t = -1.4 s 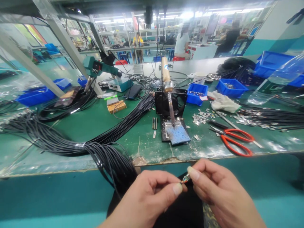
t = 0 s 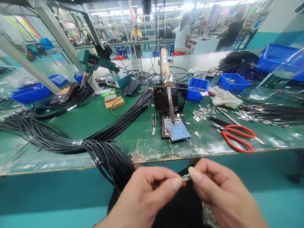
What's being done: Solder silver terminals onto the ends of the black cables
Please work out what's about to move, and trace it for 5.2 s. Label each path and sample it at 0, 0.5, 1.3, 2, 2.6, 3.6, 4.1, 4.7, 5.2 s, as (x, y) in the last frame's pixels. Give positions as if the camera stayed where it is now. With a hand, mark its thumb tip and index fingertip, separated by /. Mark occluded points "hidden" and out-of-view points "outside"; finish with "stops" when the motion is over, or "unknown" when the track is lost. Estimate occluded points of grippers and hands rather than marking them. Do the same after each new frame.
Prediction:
silver terminal connector: (187, 177) (186, 177) (184, 169) (182, 164) (183, 164) (173, 134) (173, 129) stops
black cable with stripped wire ends: (181, 180) (181, 180) (179, 173) (178, 167) (178, 167) (170, 136) (169, 130) stops
left hand: (184, 179)/(188, 193) (185, 179)/(188, 193) (183, 171)/(183, 177) (183, 167)/(185, 172) (182, 167)/(183, 172) (173, 135)/(173, 138) (170, 128)/(172, 135) (171, 125)/(172, 134) (171, 125)/(172, 133)
right hand: (189, 168)/(197, 187) (188, 168)/(194, 186) (186, 163)/(188, 178) (182, 167)/(181, 165) (185, 161)/(179, 164) (173, 128)/(175, 141) (174, 125)/(173, 134) (175, 123)/(175, 134) (175, 123)/(176, 135)

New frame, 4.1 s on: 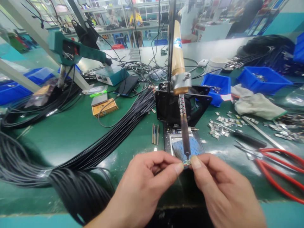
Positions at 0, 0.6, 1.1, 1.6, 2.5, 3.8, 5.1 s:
left hand: (186, 164)/(188, 174) (186, 159)/(187, 171) (186, 159)/(188, 171) (186, 159)/(188, 171) (186, 159)/(189, 170) (188, 159)/(192, 169) (185, 164)/(183, 173)
right hand: (191, 159)/(188, 168) (194, 156)/(192, 172) (194, 155)/(193, 173) (194, 155)/(192, 173) (196, 155)/(194, 174) (194, 157)/(192, 171) (209, 172)/(207, 179)

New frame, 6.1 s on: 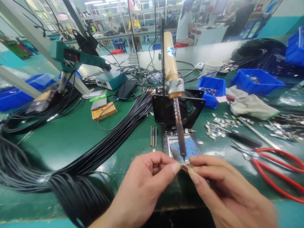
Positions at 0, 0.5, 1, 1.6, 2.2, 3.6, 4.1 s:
right hand: (194, 173)/(193, 175) (195, 174)/(195, 176) (195, 172)/(193, 174) (195, 173)/(195, 175) (190, 161)/(195, 166) stops

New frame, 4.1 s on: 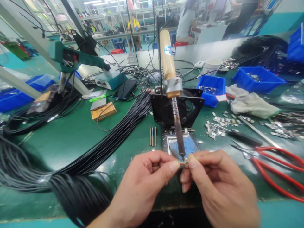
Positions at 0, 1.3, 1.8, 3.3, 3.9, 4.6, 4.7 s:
left hand: (182, 159)/(182, 171) (182, 167)/(179, 178) (182, 165)/(180, 177) (183, 165)/(179, 177) (184, 165)/(180, 176) stops

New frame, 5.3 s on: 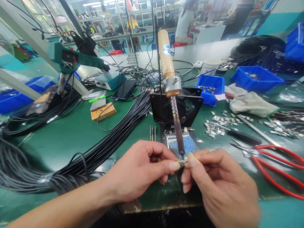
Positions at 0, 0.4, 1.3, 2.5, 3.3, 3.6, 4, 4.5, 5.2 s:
left hand: (184, 164)/(179, 172) (187, 166)/(179, 172) (184, 164)/(179, 173) (188, 164)/(179, 173) (187, 165)/(179, 172) (187, 165)/(178, 172) (188, 166)/(179, 172) stops

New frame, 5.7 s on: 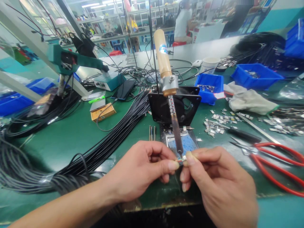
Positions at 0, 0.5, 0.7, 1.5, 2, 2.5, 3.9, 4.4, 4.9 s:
silver terminal connector: (184, 158) (183, 158) (183, 158) (191, 198) (200, 220) (194, 206) (193, 207) (192, 209) (191, 200)
black cable with stripped wire ends: (178, 161) (178, 161) (177, 161) (184, 198) (190, 219) (187, 213) (190, 216) (188, 212) (188, 209)
left hand: (188, 165)/(178, 171) (188, 165)/(178, 171) (188, 165)/(179, 169) (185, 199)/(190, 204) (197, 224)/(199, 227) (183, 210)/(191, 214) (182, 209)/outside (189, 210)/(197, 217) (187, 208)/(193, 223)
right hand: (187, 158)/(192, 164) (186, 157)/(192, 163) (186, 158)/(191, 163) (202, 204)/(212, 215) (210, 218)/outside (201, 204)/(206, 218) (197, 205)/(201, 217) (199, 201)/(203, 212) (195, 198)/(201, 211)

